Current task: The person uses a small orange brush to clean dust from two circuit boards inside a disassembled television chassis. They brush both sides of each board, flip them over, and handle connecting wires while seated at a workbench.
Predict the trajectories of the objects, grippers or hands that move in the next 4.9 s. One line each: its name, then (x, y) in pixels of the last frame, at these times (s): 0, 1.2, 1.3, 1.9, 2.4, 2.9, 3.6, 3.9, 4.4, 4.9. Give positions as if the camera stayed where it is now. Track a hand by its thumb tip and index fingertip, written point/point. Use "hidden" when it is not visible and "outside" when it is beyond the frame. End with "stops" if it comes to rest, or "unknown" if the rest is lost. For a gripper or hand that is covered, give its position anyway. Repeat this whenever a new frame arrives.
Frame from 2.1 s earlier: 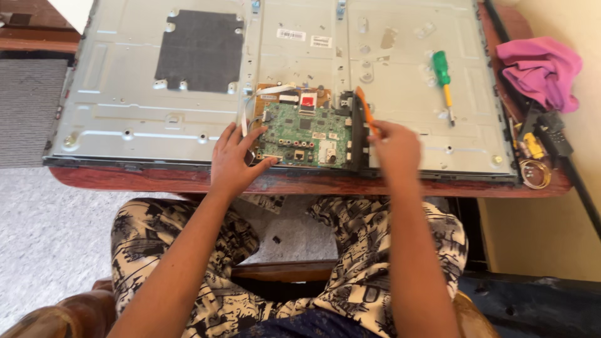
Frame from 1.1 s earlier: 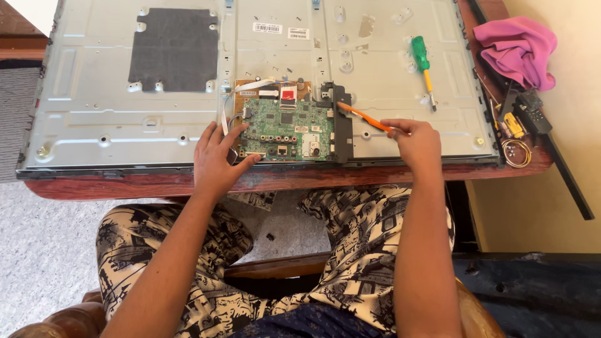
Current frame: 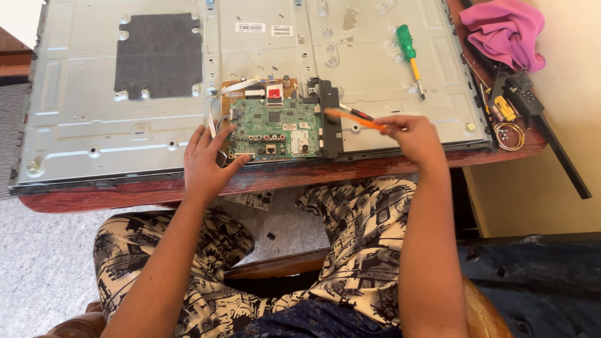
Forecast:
orange toothbrush: (357, 119) (370, 142) (369, 129) (348, 144) (318, 159) (317, 162) (296, 161) (289, 156) (286, 142) (297, 142)
green circuit board with black bracket: (281, 127) (280, 129) (281, 130) (279, 130) (277, 129) stops
right hand: (386, 131)/(379, 121) (398, 150)/(390, 142) (396, 143)/(389, 134) (380, 149)/(372, 141) (326, 205)/(327, 160) (319, 209)/(327, 167) (306, 195)/(306, 166) (301, 193)/(297, 163) (317, 151)/(299, 142) (337, 162)/(311, 144)

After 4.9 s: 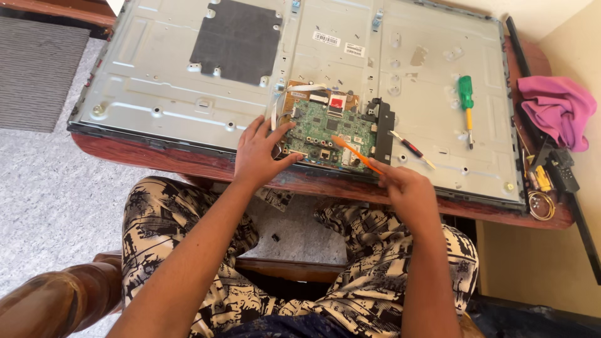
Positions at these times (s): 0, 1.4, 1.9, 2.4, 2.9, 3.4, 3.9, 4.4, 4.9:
orange toothbrush: (357, 154) (309, 158) (313, 157) (329, 153) (314, 156) (302, 145) (312, 139) (318, 137) (365, 134)
right hand: (390, 182)/(371, 159) (324, 187)/(318, 167) (334, 182)/(324, 167) (360, 170)/(344, 157) (333, 184)/(326, 168) (305, 181)/(309, 152) (322, 165)/(319, 145) (326, 160)/(326, 147) (364, 156)/(367, 138)

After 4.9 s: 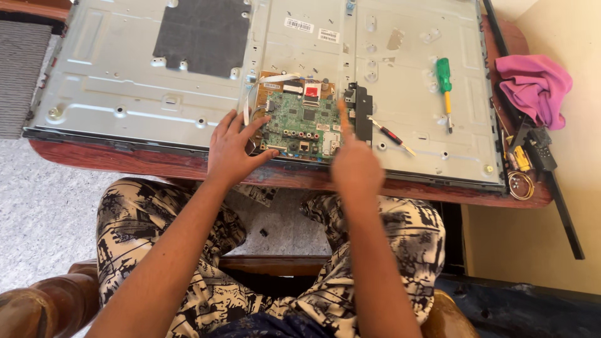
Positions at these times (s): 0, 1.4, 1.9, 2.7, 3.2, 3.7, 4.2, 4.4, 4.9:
orange toothbrush: (346, 124) (360, 143) (335, 164) (358, 179) (391, 127) (414, 118) (418, 112) (407, 98) (395, 101)
green circuit board with black bracket: (313, 127) (311, 129) (313, 128) (311, 128) (314, 128) (322, 115) (319, 124) (317, 121) (311, 126)
white ribbon cable: (265, 80) (265, 80) (265, 80) (265, 80) (265, 80) (261, 101) (272, 128) (267, 133) (241, 150)
left hand: (277, 154)/(267, 117) (277, 156)/(267, 118) (277, 155)/(266, 118) (276, 157)/(267, 119) (273, 141)/(263, 118) (266, 124)/(265, 107) (250, 114)/(264, 101) (253, 112)/(261, 108) (211, 136)/(222, 132)
right hand: (345, 147)/(347, 128) (382, 166)/(376, 149) (351, 193)/(342, 170) (371, 194)/(368, 179) (384, 150)/(384, 149) (383, 139)/(388, 140) (394, 125)/(382, 118) (377, 122)/(376, 108) (370, 123)/(369, 114)

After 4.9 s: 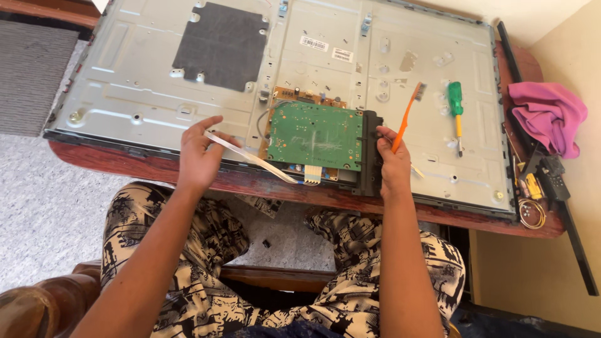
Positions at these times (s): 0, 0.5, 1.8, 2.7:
orange toothbrush: (406, 118) (408, 122) (325, 158) (302, 140)
white ribbon cable: (252, 158) (249, 163) (230, 160) (230, 160)
left hand: (224, 142)/(235, 139) (224, 148)/(210, 153) (270, 149)/(274, 125) (273, 154)/(273, 126)
right hand: (380, 139)/(379, 130) (386, 142)/(384, 137) (354, 179)/(338, 164) (327, 174)/(312, 148)

